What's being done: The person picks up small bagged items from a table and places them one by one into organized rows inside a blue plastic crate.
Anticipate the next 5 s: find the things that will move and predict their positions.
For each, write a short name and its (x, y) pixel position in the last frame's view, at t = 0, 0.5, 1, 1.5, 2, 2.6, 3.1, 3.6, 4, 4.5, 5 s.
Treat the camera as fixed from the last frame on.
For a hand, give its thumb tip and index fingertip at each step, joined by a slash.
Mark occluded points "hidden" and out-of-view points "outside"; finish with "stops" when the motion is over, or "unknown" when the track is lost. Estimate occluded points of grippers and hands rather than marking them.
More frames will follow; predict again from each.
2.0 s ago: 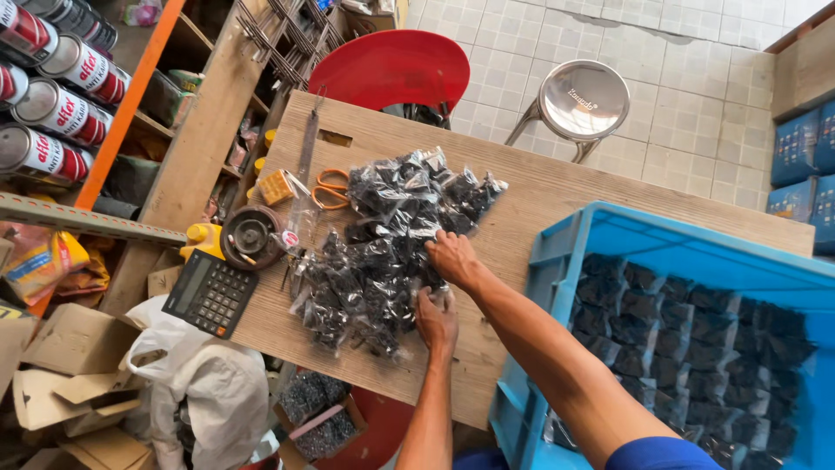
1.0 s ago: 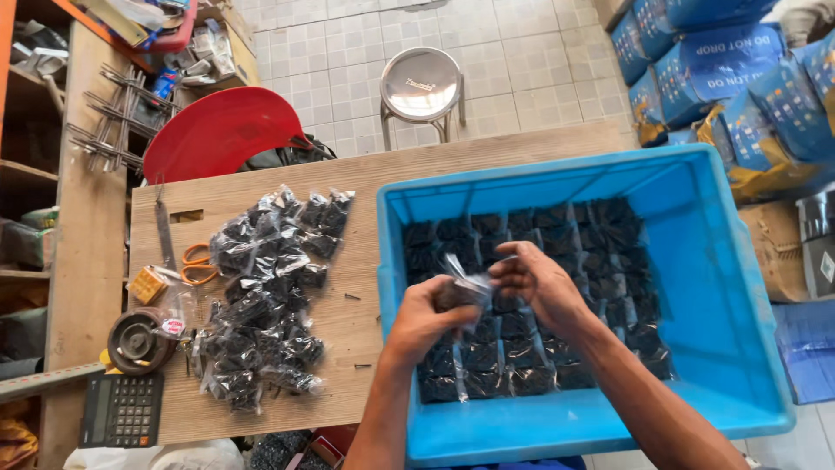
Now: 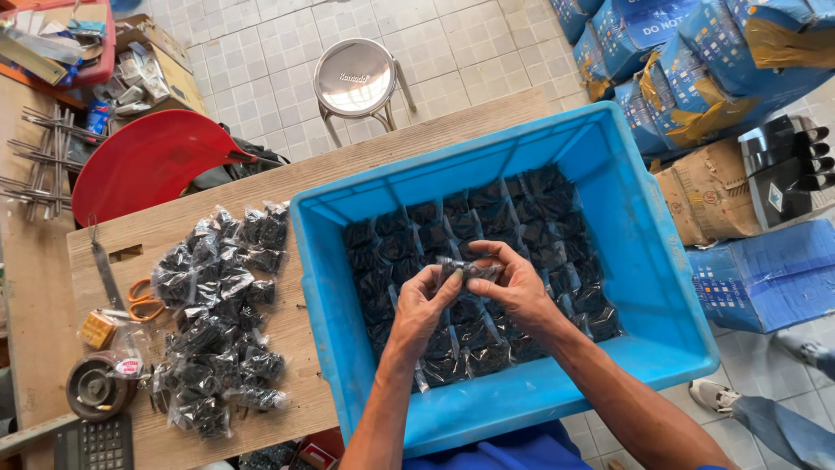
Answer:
small clear bag of black screws: (467, 270) (474, 277) (484, 282) (490, 281) (506, 268) (546, 238) (559, 235) hidden hidden hidden hidden
small clear bag of black screws: hidden hidden hidden hidden hidden hidden hidden hidden hidden (216, 293) (265, 323)
left hand: (468, 271)/(465, 278) (468, 264)/(472, 288) (485, 285)/(477, 283) (499, 285)/(492, 278) (504, 268)/(500, 270) (554, 231)/(543, 229) (559, 230)/(551, 221) (482, 220)/(478, 222) (246, 279)/(250, 275) (226, 292)/(233, 292) (247, 318)/(251, 312)
right hand: (469, 285)/(475, 245) (529, 249)/(510, 238) (484, 301)/(488, 270) (493, 296)/(499, 264) (501, 263)/(508, 269) (562, 220)/(568, 224) (567, 241)/(573, 228) (530, 250)/(551, 215) (493, 241)/(502, 210) (320, 330)/(315, 299) (266, 344)/(262, 306)

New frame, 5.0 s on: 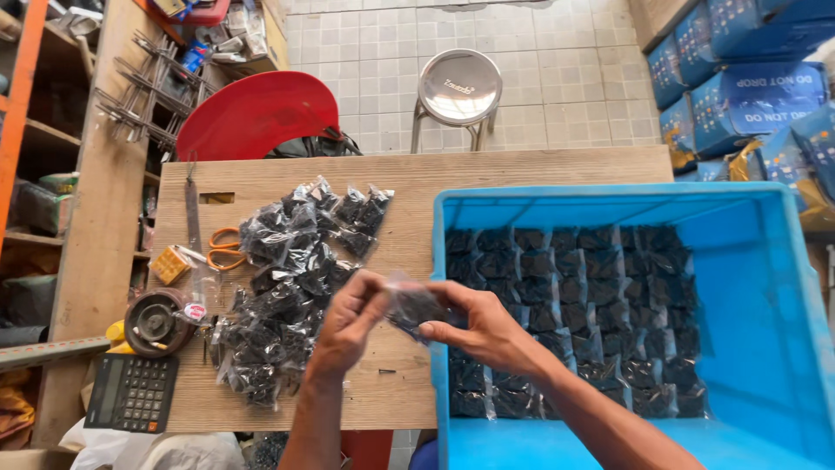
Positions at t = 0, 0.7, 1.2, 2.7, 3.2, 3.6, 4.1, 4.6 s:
small clear bag of black screws: (412, 307) (599, 304) (600, 305) (606, 274) (604, 244) (603, 251) hidden hidden
left hand: (396, 296)/(397, 292) (580, 308)/(584, 303) (610, 316)/(606, 316) (603, 275)/(588, 271) (600, 242)/(578, 230) (594, 240)/(591, 239) (454, 235)/(459, 238) (383, 222)/(359, 214)
right hand: (415, 329)/(409, 288) (596, 317)/(585, 308) (609, 347)/(609, 306) (616, 263)/(618, 262) (623, 239)/(624, 235) (602, 259)/(612, 234) (595, 267)/(619, 235) (556, 307)/(568, 272)

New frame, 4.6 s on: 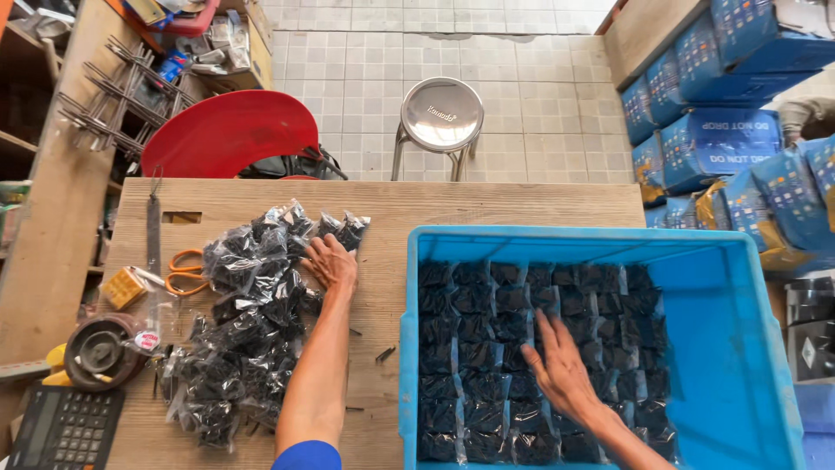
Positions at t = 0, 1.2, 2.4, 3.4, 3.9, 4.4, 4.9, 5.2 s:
small clear bag of black screws: (326, 235) (464, 346) (558, 350) (548, 284) (528, 287) hidden hidden hidden
small clear bag of black screws: hidden (331, 272) (331, 272) (331, 272) (331, 272) (317, 268) (346, 274) (372, 332)
left hand: (356, 250)/(330, 241) (459, 375)/(450, 348) (555, 338)/(552, 347) (530, 278)/(519, 271) (523, 296)/(517, 296) (330, 266)/(315, 274) (361, 279)/(342, 275) (386, 340)/(373, 319)
right hand: (527, 348)/(539, 311) (468, 362)/(465, 338) (561, 352)/(556, 350) (569, 273)/(569, 274) (534, 299)/(537, 270) (530, 298)/(539, 271) (483, 339)/(492, 297) (451, 364)/(449, 320)

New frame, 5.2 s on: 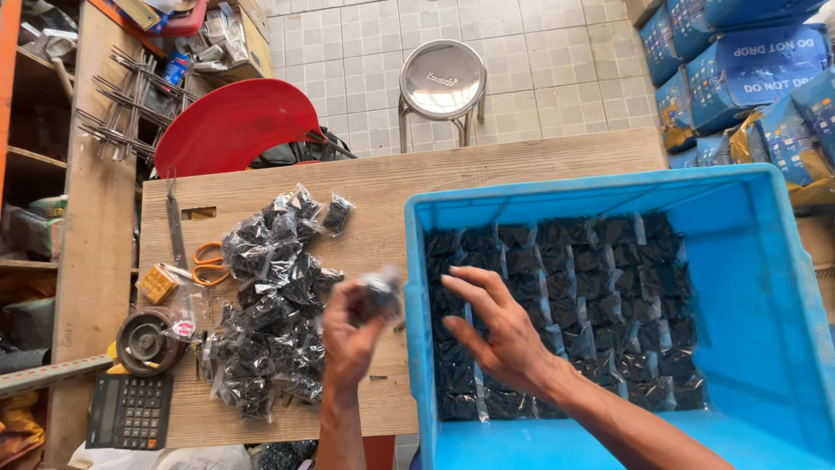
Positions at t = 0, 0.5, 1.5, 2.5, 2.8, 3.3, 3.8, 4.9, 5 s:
small clear bag of black screws: (376, 296) (531, 324) (587, 315) (625, 317) (604, 306) (607, 308) (608, 299) (609, 268) (602, 266)
left hand: (391, 304)/(378, 285) (531, 345)/(525, 323) (606, 330)/(592, 321) (605, 313)/(604, 308) (609, 319)/(594, 306) (613, 308)/(599, 300) (617, 304)/(599, 300) (597, 262)/(585, 258) (597, 258)/(582, 258)
right hand: (452, 320)/(448, 278) (553, 314)/(540, 300) (608, 319)/(592, 308) (618, 329)/(623, 298) (616, 314)/(615, 313) (621, 301)/(611, 296) (615, 293)/(608, 299) (632, 257)/(644, 245) (612, 258)/(622, 233)

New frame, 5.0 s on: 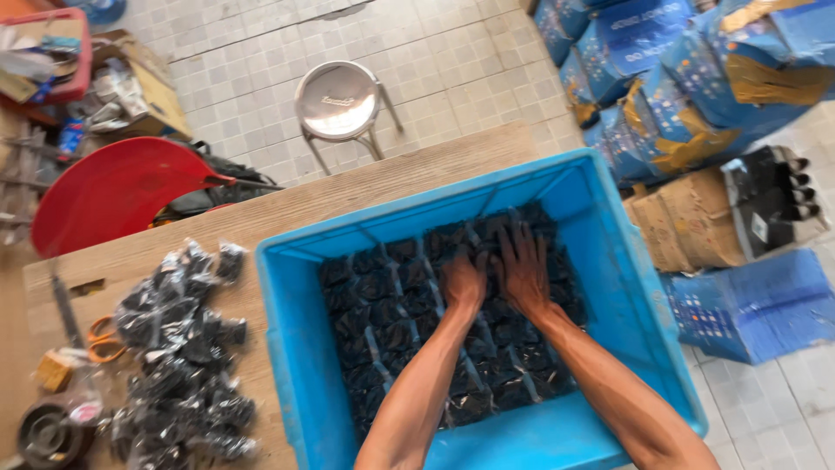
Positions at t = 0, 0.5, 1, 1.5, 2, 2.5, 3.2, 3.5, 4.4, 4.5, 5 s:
small clear bag of black screws: (231, 262) (231, 262) (248, 259) (301, 351) (442, 335) (450, 333) (471, 330) (469, 328) (516, 275) (514, 277) hidden
left hand: (484, 254)/(474, 256) (227, 288)/(230, 293) (266, 265)/(239, 263) (308, 367)/(284, 342) (404, 357)/(418, 320) (437, 338)/(440, 331) (465, 341)/(465, 321) (467, 336)/(454, 316) (508, 281)/(498, 273) (507, 282)/(499, 274) (473, 296)/(461, 285)
right hand: (494, 253)/(498, 228) (484, 263)/(489, 233) (441, 329)/(438, 291) (305, 383)/(318, 317) (459, 335)/(452, 306) (502, 311)/(468, 306) (474, 338)/(472, 321) (471, 332)/(477, 313) (526, 267)/(541, 253) (530, 266)/(543, 253) (499, 298)/(507, 258)

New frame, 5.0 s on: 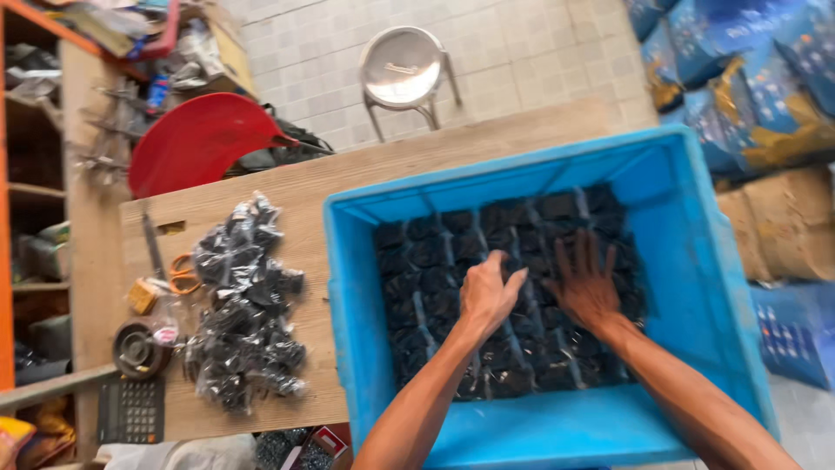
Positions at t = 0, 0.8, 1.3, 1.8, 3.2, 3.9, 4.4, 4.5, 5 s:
small clear bag of black screws: hidden (234, 240) (280, 275) (431, 318) (501, 346) (482, 329) (502, 329) (508, 333) (499, 336)
left hand: (520, 274)/(508, 262) (264, 239)/(245, 236) (251, 282)/(278, 281) (439, 333)/(440, 325) (490, 352)/(500, 337) (490, 347)/(477, 310) (480, 364)/(451, 287) (467, 357)/(449, 292) (460, 340)/(493, 325)
right hand: (544, 281)/(558, 241) (510, 295)/(524, 255) (376, 330)/(383, 288) (448, 322)/(447, 308) (540, 307)/(527, 299) (494, 341)/(495, 315) (498, 355)/(489, 324) (510, 353)/(497, 323) (511, 346)/(510, 351)

